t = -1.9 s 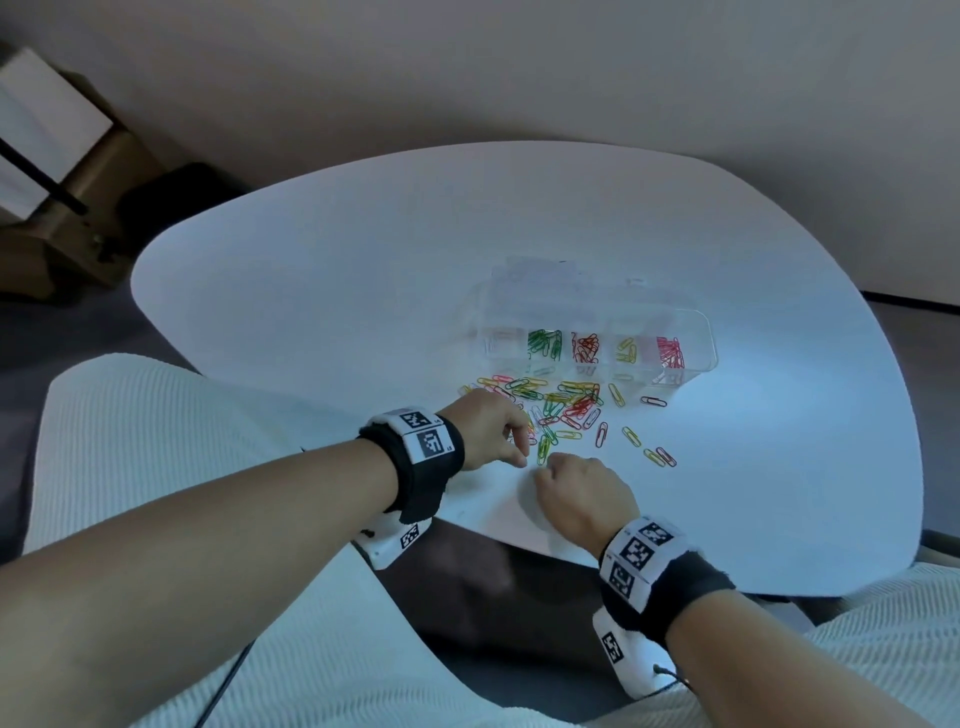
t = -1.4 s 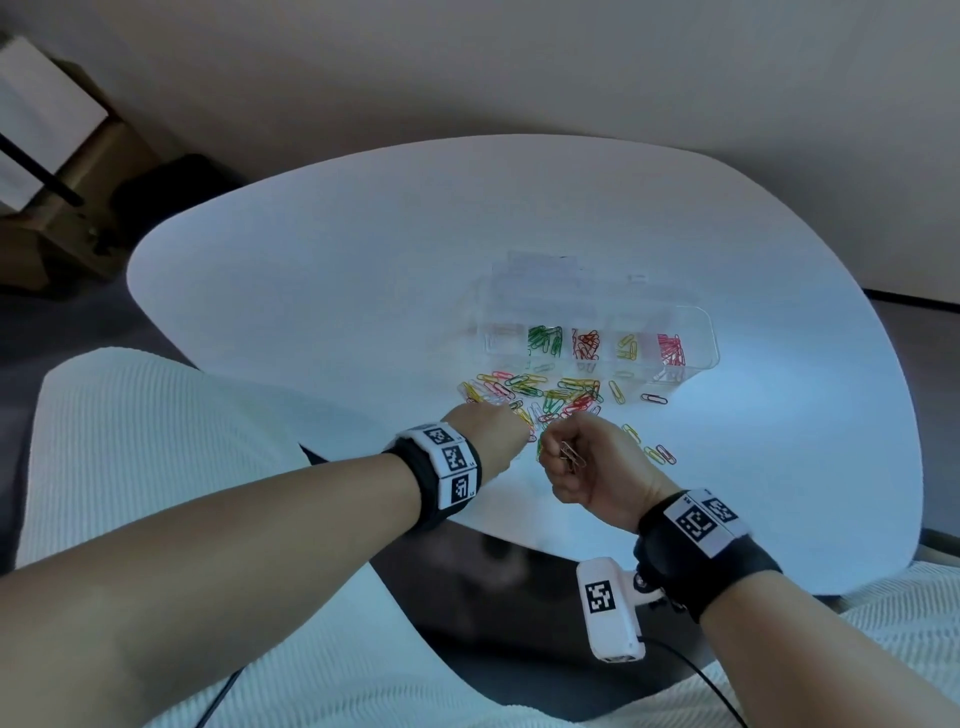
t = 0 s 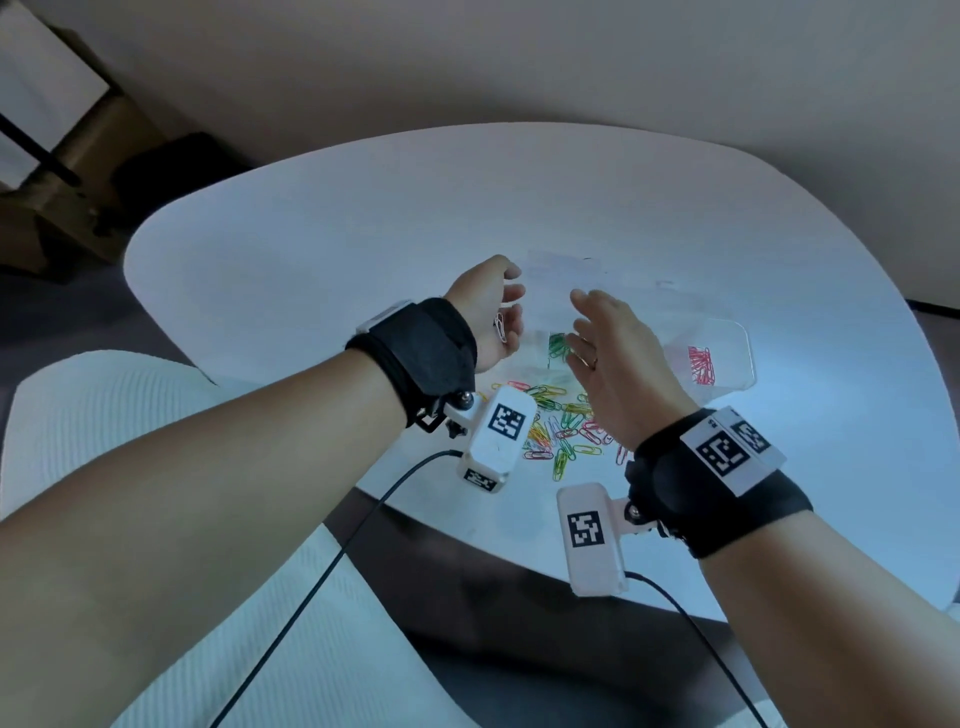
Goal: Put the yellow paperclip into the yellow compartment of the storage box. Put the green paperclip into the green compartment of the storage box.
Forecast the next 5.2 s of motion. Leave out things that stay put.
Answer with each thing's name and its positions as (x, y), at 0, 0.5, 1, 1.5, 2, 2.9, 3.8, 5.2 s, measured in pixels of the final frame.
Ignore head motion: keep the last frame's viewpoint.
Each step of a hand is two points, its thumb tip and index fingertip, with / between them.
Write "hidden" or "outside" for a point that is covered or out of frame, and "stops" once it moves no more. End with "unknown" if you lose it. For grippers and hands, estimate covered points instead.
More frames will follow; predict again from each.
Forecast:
left hand: (520, 278)/(523, 297) (564, 283)/(564, 288) (553, 436)/(563, 436) (530, 442)/(535, 447) (551, 405)/(556, 422) (537, 432)/(531, 438) (555, 415)/(563, 415) (637, 330)/(641, 340)
right hand: (569, 296)/(582, 297) (612, 350)/(604, 340) (641, 464)/(636, 466) (619, 446)/(619, 446) (655, 441)/(643, 444) (600, 457)/(601, 453) (603, 475)/(621, 484) (718, 338)/(701, 335)

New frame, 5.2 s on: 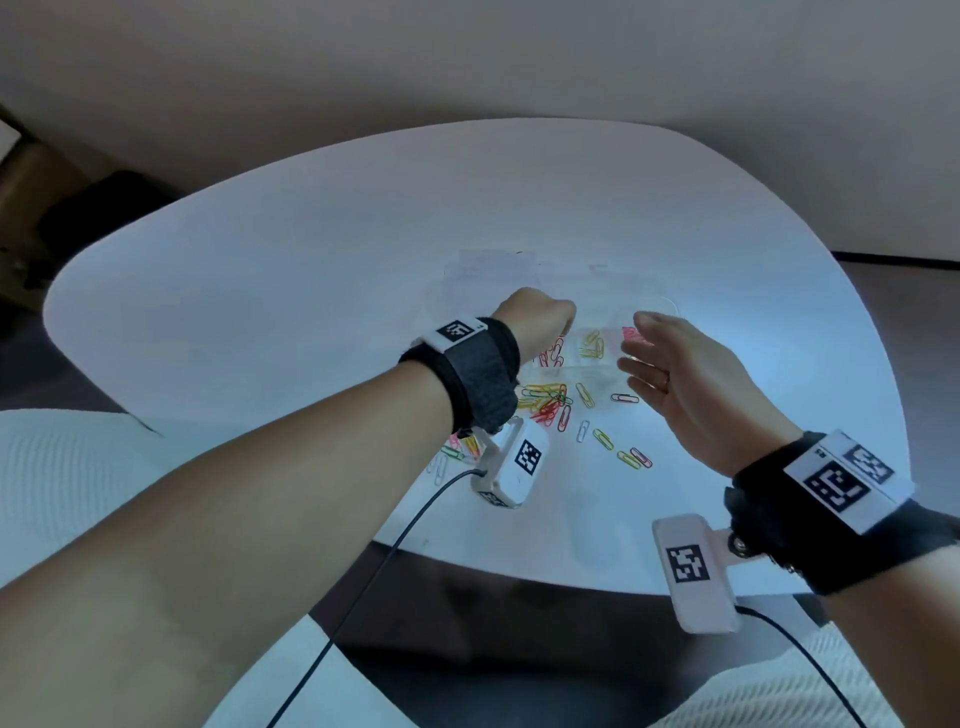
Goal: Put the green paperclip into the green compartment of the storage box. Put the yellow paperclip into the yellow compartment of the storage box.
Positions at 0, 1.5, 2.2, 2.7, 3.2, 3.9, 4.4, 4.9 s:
yellow paperclip: (603, 438) (603, 438) (593, 449) (597, 459) (595, 440) (620, 413) (639, 391) hidden
yellow paperclip: (629, 459) (598, 465) hidden hidden hidden hidden (640, 392) hidden
yellow paperclip: (519, 465) (519, 465) (519, 465) (519, 465) (519, 465) (542, 489) (557, 504) hidden
left hand: (562, 319)/(563, 329) (525, 455)/(527, 436) (530, 458)/(501, 455) (530, 459)/(521, 457) (522, 459)/(513, 453) (552, 472)/(542, 472) (546, 483)/(539, 471) (543, 429)/(525, 450)
right hand: (634, 318)/(622, 316) (607, 469)/(603, 466) (595, 459)/(591, 446) (602, 457)/(599, 457) (593, 447)/(585, 442) (623, 412)/(624, 429) (641, 384)/(613, 367) (617, 346)/(622, 339)

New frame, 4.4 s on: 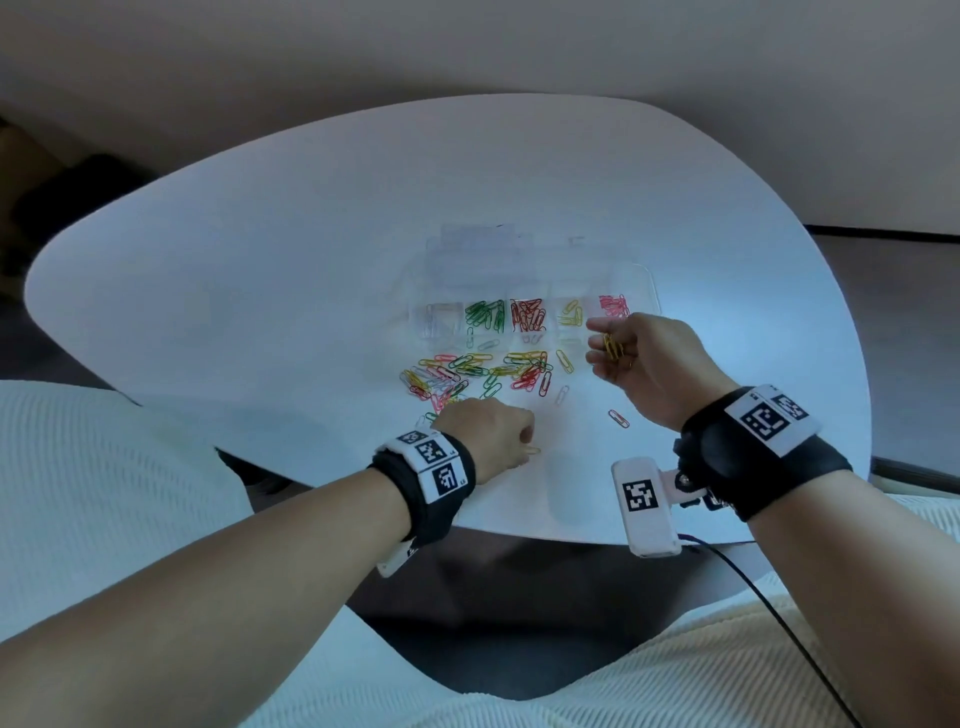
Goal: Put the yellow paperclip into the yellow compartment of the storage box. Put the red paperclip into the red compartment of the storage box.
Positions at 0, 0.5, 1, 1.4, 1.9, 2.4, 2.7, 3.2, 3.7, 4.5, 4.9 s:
left hand: (527, 443)/(521, 433) (523, 391)/(506, 410) (555, 292)/(579, 300) (594, 251)/(591, 267) (580, 319)/(591, 319) (528, 391)/(533, 385) (542, 384)/(538, 382) (537, 412)/(546, 405) (545, 425)/(559, 421) (522, 383)/(538, 392) (544, 388)/(552, 359)
right hand: (615, 344)/(588, 328) (591, 306)/(596, 300) (618, 257)/(604, 284) (633, 248)/(624, 253) (630, 381)/(629, 382) (618, 418)/(610, 404) (612, 408)/(610, 385) (627, 371)/(621, 365) (602, 375)/(600, 377) (613, 373)/(630, 372) (625, 334)/(632, 354)

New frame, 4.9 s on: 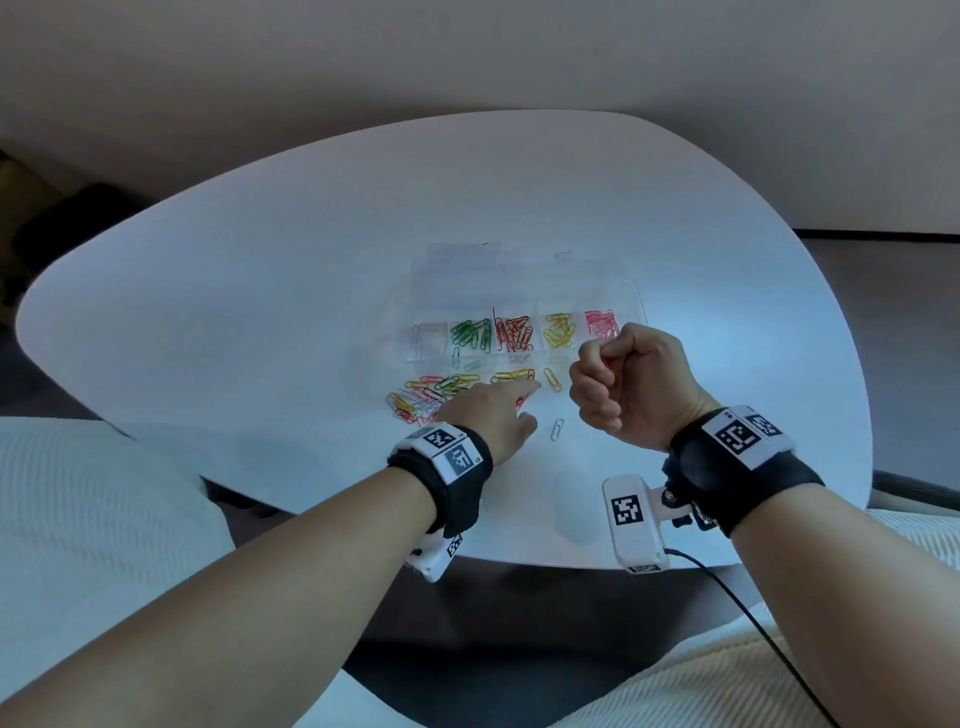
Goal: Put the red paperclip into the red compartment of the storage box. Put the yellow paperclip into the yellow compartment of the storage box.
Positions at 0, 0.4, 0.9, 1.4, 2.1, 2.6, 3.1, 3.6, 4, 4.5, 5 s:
red paperclip: hidden hidden hidden hidden hidden hidden (517, 323) (520, 411) (542, 404) (544, 405) (535, 407)
left hand: (531, 410)/(540, 379) (526, 407)/(516, 400) (521, 408)/(511, 399) (540, 389)/(527, 399) (487, 316)/(494, 331) (513, 289)/(522, 299) (501, 335)/(515, 333) (471, 423)/(479, 417) (496, 428)/(493, 426) (478, 420)/(481, 425) (485, 417)/(494, 402)
right hand: (606, 356)/(612, 378) (589, 315)/(617, 356) (569, 363)/(595, 380) (610, 406)/(607, 415) (551, 336)/(544, 321) (582, 266)/(553, 283) (526, 340)/(511, 345) (528, 418)/(524, 422) (532, 414)/(537, 404) (555, 403)/(543, 400) (541, 411)/(546, 408)

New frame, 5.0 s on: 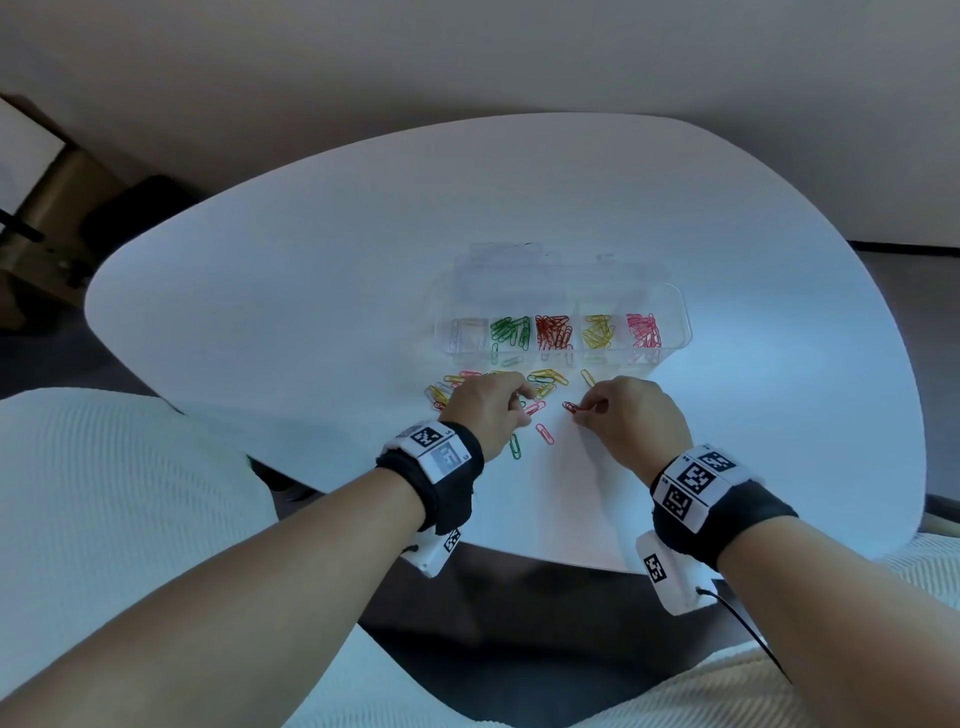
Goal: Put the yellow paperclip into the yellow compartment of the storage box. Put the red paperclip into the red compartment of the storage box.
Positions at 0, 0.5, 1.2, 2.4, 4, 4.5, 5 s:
red paperclip: (571, 407) (576, 374) hidden hidden hidden hidden hidden
left hand: (522, 413)/(531, 400) (520, 389)/(518, 376) (456, 375)/(482, 390) (498, 387)/(499, 391) (559, 302)/(568, 289) (509, 403)/(524, 398) (524, 406)/(535, 402)
right hand: (578, 411)/(583, 409) (579, 386)/(572, 369) (572, 354)/(613, 392) (577, 375)/(590, 409) (616, 305)/(593, 323) (535, 446)/(535, 429) (562, 436)/(565, 437)

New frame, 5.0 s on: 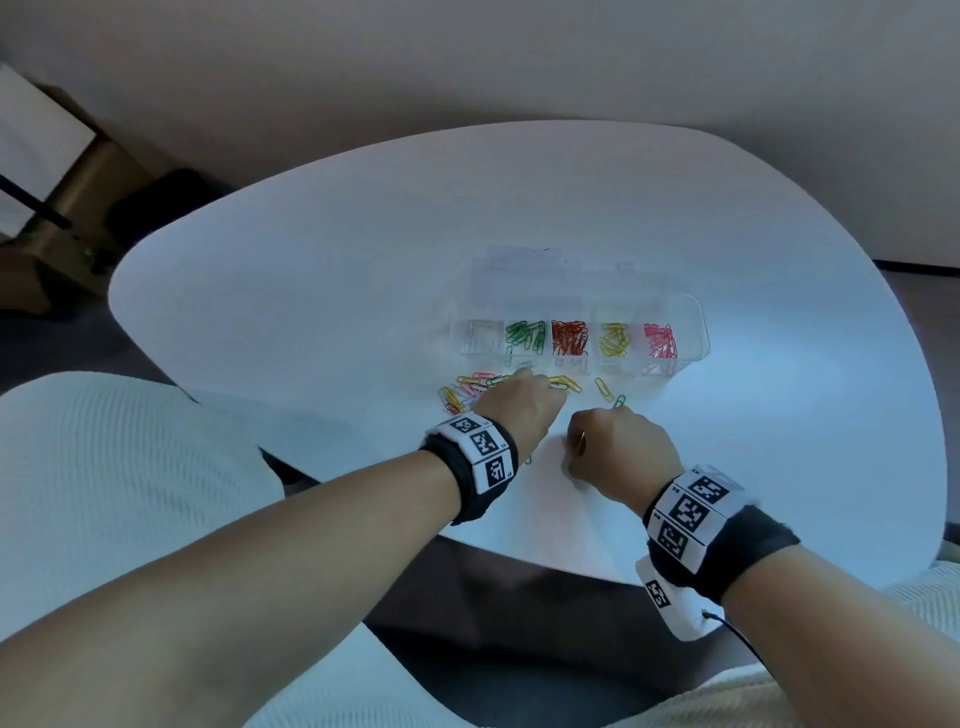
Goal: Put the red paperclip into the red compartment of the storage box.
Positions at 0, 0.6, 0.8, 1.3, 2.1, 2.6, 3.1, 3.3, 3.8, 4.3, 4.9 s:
pink paperclip: hidden hidden hidden hidden (510, 443) (538, 455) (551, 447) (551, 446) hidden hidden hidden
left hand: (537, 412)/(548, 408) (529, 400)/(526, 412) (465, 373)/(462, 378) (451, 403)/(455, 399) (479, 429)/(481, 428) (482, 426)/(481, 426) (481, 442)/(478, 436) (485, 439)/(480, 434) (488, 428)/(485, 427) (484, 375)/(479, 360) (614, 305)/(599, 342)
right hand: (575, 444)/(577, 445) (585, 460)/(585, 453) (577, 460)/(575, 449) (516, 474)/(479, 436) (542, 454)/(510, 441) (531, 456)/(545, 452) (551, 447)/(572, 454) (551, 445)/(571, 452) (552, 440)/(568, 445) (595, 388)/(618, 387) (699, 325)/(701, 317)

